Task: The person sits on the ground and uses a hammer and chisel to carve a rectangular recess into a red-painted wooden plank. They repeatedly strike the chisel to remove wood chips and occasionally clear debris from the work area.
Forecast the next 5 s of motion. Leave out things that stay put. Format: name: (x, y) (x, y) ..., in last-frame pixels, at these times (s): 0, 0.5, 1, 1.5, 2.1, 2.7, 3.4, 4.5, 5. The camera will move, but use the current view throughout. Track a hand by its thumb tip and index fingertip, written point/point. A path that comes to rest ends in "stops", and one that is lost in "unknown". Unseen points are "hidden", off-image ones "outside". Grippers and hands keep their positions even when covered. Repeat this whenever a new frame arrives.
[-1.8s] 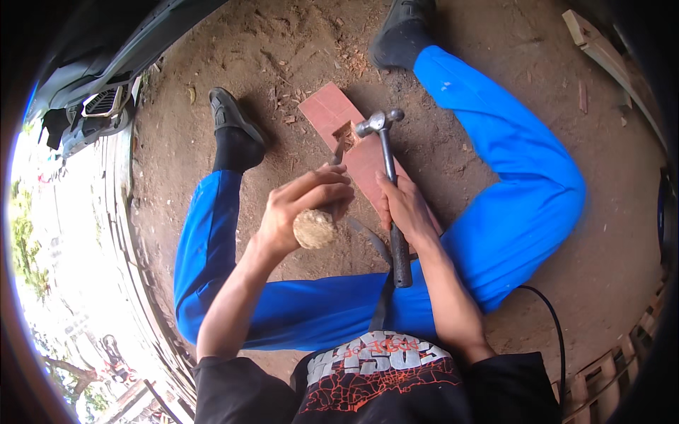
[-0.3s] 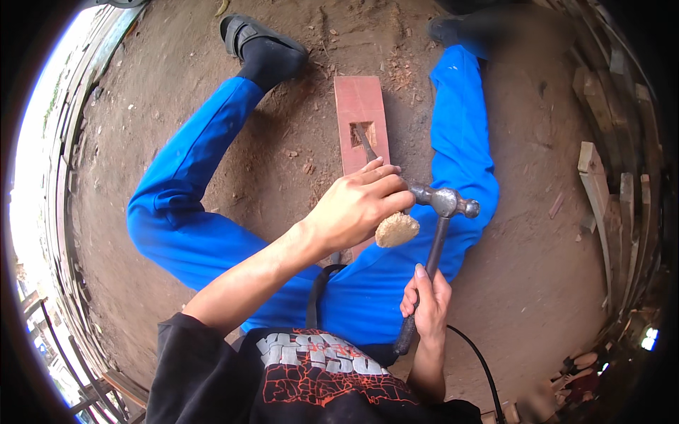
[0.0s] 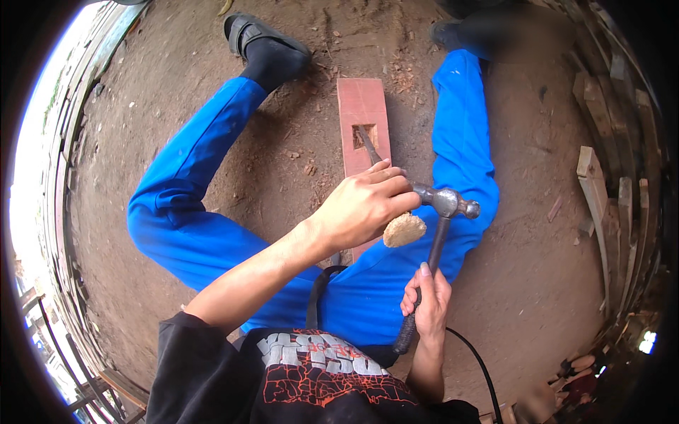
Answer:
ball-peen hammer with dark handle: (436, 249) (468, 301) (511, 374) (485, 243) (488, 280) (499, 355) (541, 333) (467, 261) (471, 269)
chisel with mushroomed wooden handle: (384, 181) (392, 165) (397, 154) (399, 137) (405, 165) (400, 163) (401, 141) (381, 164) (390, 172)
left hand: (394, 214)/(409, 200) (424, 202)/(415, 186) (424, 181)/(428, 166) (434, 163)/(439, 147) (446, 200)/(440, 188) (442, 197)/(434, 186) (434, 165)/(439, 153) (416, 203)/(409, 190) (426, 217)/(418, 204)
right hand: (428, 267)/(416, 285) (431, 311)/(423, 306) (496, 369)/(463, 336) (486, 281)/(450, 294) (481, 307)/(448, 309) (469, 358)/(442, 329) (536, 339)/(484, 315) (463, 280)/(433, 290) (465, 287)/(434, 295)

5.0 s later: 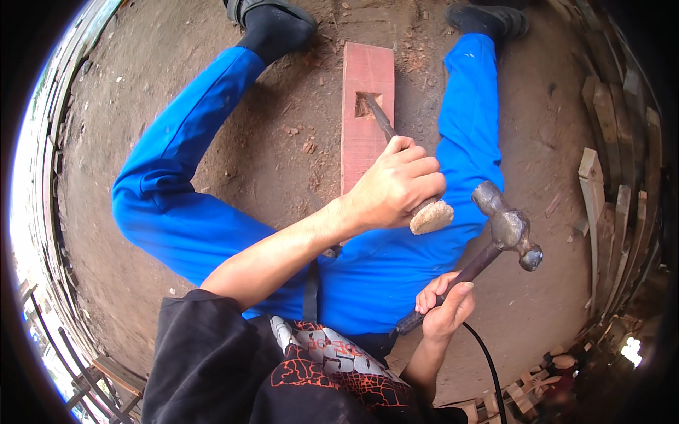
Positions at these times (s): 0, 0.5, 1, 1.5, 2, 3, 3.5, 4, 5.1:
ball-peen hammer with dark handle: (477, 265) (477, 264) (553, 366) (487, 291) (489, 291) (516, 243) (466, 242) (422, 239) (418, 232)
chisel with mushroomed wooden handle: (401, 157) (400, 150) (412, 138) (413, 139) (413, 132) (417, 114) (377, 51) (347, 73) (345, 88)
left hand: (436, 207)/(430, 194) (436, 202)/(430, 188) (451, 177)/(447, 163) (453, 181)/(448, 165) (460, 169)/(453, 152) (454, 133)/(455, 120) (415, 53)/(424, 45) (370, 80)/(364, 69) (349, 103)/(334, 89)
right hand: (472, 284)/(437, 289) (470, 287)/(436, 289) (536, 382)/(506, 348) (474, 322)/(445, 309) (471, 312)/(448, 305) (525, 270)/(478, 289) (457, 262)/(431, 283) (420, 249)/(406, 266) (416, 237)/(402, 260)

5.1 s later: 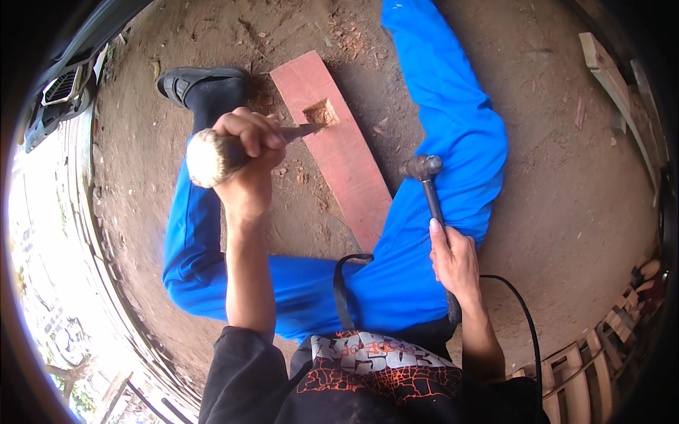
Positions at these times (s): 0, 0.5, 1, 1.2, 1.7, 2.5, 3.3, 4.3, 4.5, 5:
chisel with mushroomed wooden handle: (265, 141) (267, 139) (271, 137) (253, 144) (277, 85) (249, 121) (265, 76) (257, 70) (265, 71) (277, 56)
left hand: (282, 147)/(251, 153) (275, 140)/(252, 154) (289, 142)/(263, 151) (275, 145)/(243, 152) (291, 82)/(278, 72) (261, 118)/(235, 113) (253, 51)/(247, 35) (240, 41)/(241, 36) (249, 39)/(252, 37) (274, 26)/(265, 17)

